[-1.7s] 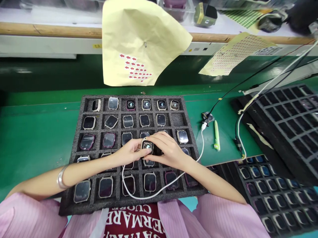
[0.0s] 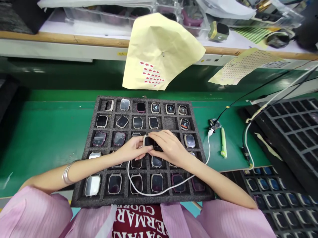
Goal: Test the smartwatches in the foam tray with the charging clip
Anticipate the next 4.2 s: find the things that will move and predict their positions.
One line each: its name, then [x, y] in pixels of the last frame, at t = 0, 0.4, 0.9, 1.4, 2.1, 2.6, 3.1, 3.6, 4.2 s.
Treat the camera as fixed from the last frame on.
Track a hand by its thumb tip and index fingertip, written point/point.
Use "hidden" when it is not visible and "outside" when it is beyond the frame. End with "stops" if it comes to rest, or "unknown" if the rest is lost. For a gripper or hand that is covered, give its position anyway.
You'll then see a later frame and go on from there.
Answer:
black charging clip with white cable: [145, 142] [144, 145] [145, 145] [144, 145] [144, 146] [144, 146] [148, 142] [141, 140] [135, 141]
silver smartwatch: [149, 141] [148, 146] [149, 146] [149, 146] [149, 147] [150, 147] [169, 126] [170, 124] [170, 122]
silver smartwatch: [154, 122] [154, 122] [154, 122] [154, 122] [154, 122] [154, 122] [154, 122] [154, 122] [139, 140]
left hand: [154, 147]/[150, 147] [154, 150]/[151, 148] [155, 151]/[149, 152] [155, 153]/[149, 151] [154, 152]/[150, 152] [153, 152]/[150, 152] [156, 155]/[155, 147] [145, 150]/[144, 147] [144, 145]/[143, 145]
right hand: [148, 149]/[146, 137] [147, 153]/[146, 139] [148, 152]/[147, 139] [147, 156]/[147, 138] [147, 156]/[148, 141] [147, 156]/[148, 140] [164, 135]/[165, 122] [156, 127]/[156, 118] [139, 148]/[138, 137]

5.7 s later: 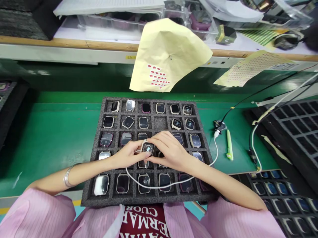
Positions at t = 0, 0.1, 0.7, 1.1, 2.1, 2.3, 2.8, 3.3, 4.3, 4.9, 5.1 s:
black charging clip with white cable: [143, 148] [142, 149] [141, 140] [139, 141] [130, 133] [128, 136] [128, 141] [133, 140] [133, 142] stops
silver smartwatch: [148, 149] [148, 150] [162, 119] [161, 120] [158, 122] stops
silver smartwatch: [144, 122] [144, 122] [144, 122] [142, 122] [140, 137] [141, 140] [140, 152] [140, 158] [135, 142] stops
left hand: [151, 153]/[151, 152] [151, 154]/[151, 154] [148, 155]/[149, 146] [145, 153]/[143, 147] [139, 144]/[138, 135] [138, 146]/[134, 140] [139, 155]/[134, 146] [143, 163]/[138, 146] [142, 147]/[142, 145] [142, 146]/[141, 145] [141, 147]/[139, 149]
right hand: [146, 158]/[146, 142] [146, 159]/[147, 143] [160, 127]/[161, 118] [146, 127]/[144, 118] [143, 141]/[142, 135] [145, 141]/[142, 141] [145, 159]/[136, 145] [146, 166]/[135, 151] [139, 148]/[133, 137] [138, 150]/[133, 136] [138, 152]/[133, 137]

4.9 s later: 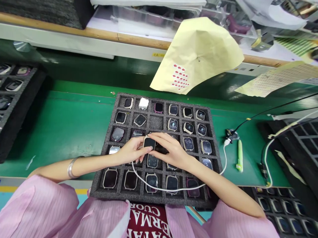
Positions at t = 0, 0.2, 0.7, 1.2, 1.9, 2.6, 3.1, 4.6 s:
left hand: [155, 147]/[153, 146] [156, 148]/[151, 149] [153, 155]/[153, 159] [156, 151]/[148, 154] [155, 151]/[150, 152] [155, 152]/[151, 152] [155, 154]/[151, 153] [152, 140]/[155, 150]
right hand: [151, 150]/[148, 136] [151, 153]/[148, 137] [156, 151]/[150, 142] [152, 158]/[148, 137] [150, 155]/[147, 138] [152, 152]/[149, 137] [151, 153]/[149, 139] [153, 147]/[149, 135]

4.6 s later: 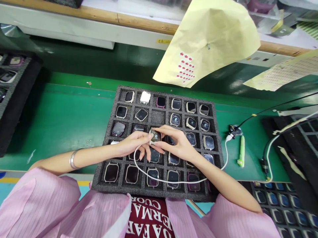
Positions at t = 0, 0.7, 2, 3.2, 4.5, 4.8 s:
black charging clip with white cable: [151, 139] [147, 140] [148, 135] [135, 138] [133, 140] [133, 140]
silver smartwatch: [155, 136] [152, 140] [158, 115] [153, 116] stops
silver smartwatch: [142, 114] [142, 114] [142, 114] [138, 137] [137, 140] [137, 139]
left hand: [155, 135]/[157, 146] [157, 144]/[152, 146] [153, 140]/[149, 141] [144, 144]/[145, 139] [141, 143]/[143, 140] [141, 143]/[142, 141]
right hand: [155, 142]/[151, 130] [152, 147]/[149, 131] [158, 120]/[157, 108] [139, 145]/[135, 131] [137, 148]/[135, 132] [137, 147]/[134, 133]

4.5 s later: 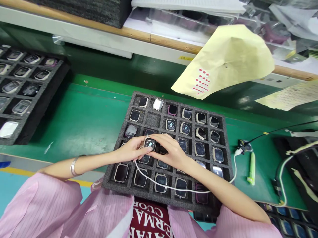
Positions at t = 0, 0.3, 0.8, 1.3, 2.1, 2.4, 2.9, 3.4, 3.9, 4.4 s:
black charging clip with white cable: [145, 144] [145, 144] [144, 145] [147, 141] [141, 143] [142, 144] [139, 141] [137, 140] [138, 139] [138, 137]
black foam tray of smartwatches: [172, 149] [172, 149] [172, 149] [172, 149] [172, 149] [172, 149] [172, 149] [176, 143] [177, 132] [177, 132]
silver smartwatch: [150, 144] [150, 144] [148, 145] [150, 119] [154, 108] stops
silver smartwatch: [135, 115] [135, 115] [135, 115] [135, 115] [145, 138] [146, 142] [141, 139] [140, 138] [142, 138] [141, 137]
left hand: [154, 148]/[153, 145] [154, 148]/[153, 146] [154, 150]/[154, 146] [150, 153]/[150, 148] [143, 157]/[150, 149] [150, 153]/[151, 148] [147, 144]/[147, 141] [145, 142]/[143, 143] [147, 142]/[145, 141] [147, 139]/[146, 139]
right hand: [149, 152]/[148, 137] [149, 152]/[148, 137] [149, 153]/[148, 139] [150, 122]/[150, 114] [144, 143]/[141, 131] [146, 149]/[144, 136] [144, 159]/[144, 143] [158, 184]/[153, 174] [142, 151]/[141, 131] [141, 143]/[140, 131]

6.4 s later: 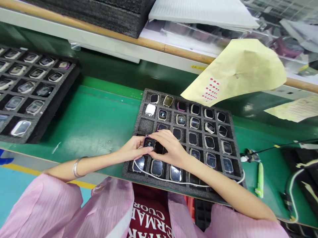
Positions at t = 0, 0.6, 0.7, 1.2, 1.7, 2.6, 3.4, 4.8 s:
black charging clip with white cable: [145, 143] [146, 144] [145, 144] [145, 144] [149, 142] [159, 144] [160, 147] [159, 148]
purple smartwatch: [149, 143] [150, 144] [150, 144] [150, 143] [149, 125] stops
purple smartwatch: [161, 128] [161, 128] [161, 128] [161, 128] [161, 128] [164, 144] [166, 147] [166, 149]
left hand: [157, 148]/[150, 148] [157, 149]/[152, 148] [157, 150]/[152, 148] [156, 149]/[150, 149] [157, 153]/[155, 147] [173, 149]/[164, 149] [171, 151]/[164, 150] [170, 154]/[164, 152]
right hand: [149, 149]/[148, 137] [150, 151]/[149, 138] [150, 151]/[149, 138] [150, 153]/[149, 139] [153, 132]/[152, 122] [165, 149]/[162, 139] [164, 154]/[163, 141] [163, 156]/[164, 144]

